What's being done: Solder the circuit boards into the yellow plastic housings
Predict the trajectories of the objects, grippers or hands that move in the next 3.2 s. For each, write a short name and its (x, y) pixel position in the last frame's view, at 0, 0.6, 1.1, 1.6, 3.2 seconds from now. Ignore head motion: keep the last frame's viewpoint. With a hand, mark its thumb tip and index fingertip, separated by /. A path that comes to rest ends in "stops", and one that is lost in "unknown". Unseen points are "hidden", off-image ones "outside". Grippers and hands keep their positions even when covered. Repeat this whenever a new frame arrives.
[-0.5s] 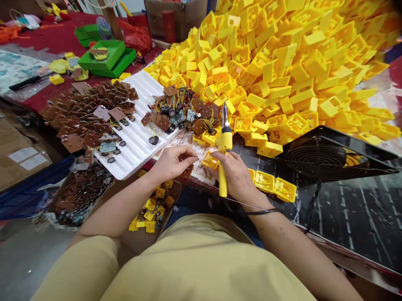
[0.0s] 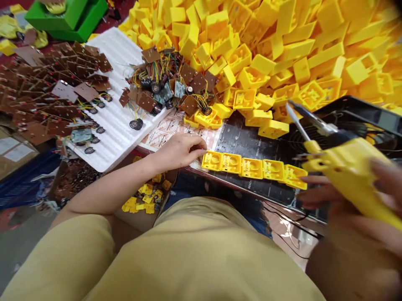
yellow soldering gun: (241, 146) (277, 177) (260, 176) (274, 173) (265, 189)
left hand: (203, 151)/(204, 152) (206, 153)/(204, 155) (204, 152)/(204, 155) (205, 153)/(204, 155) (200, 160)/(198, 164)

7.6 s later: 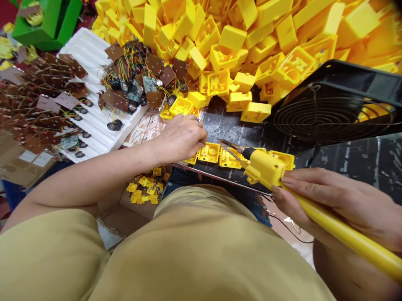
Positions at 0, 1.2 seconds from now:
yellow soldering gun: (266, 170) (262, 182)
left hand: (198, 142)/(198, 146) (198, 150)/(197, 156)
right hand: (275, 189)/(272, 187) (273, 201)/(283, 180)

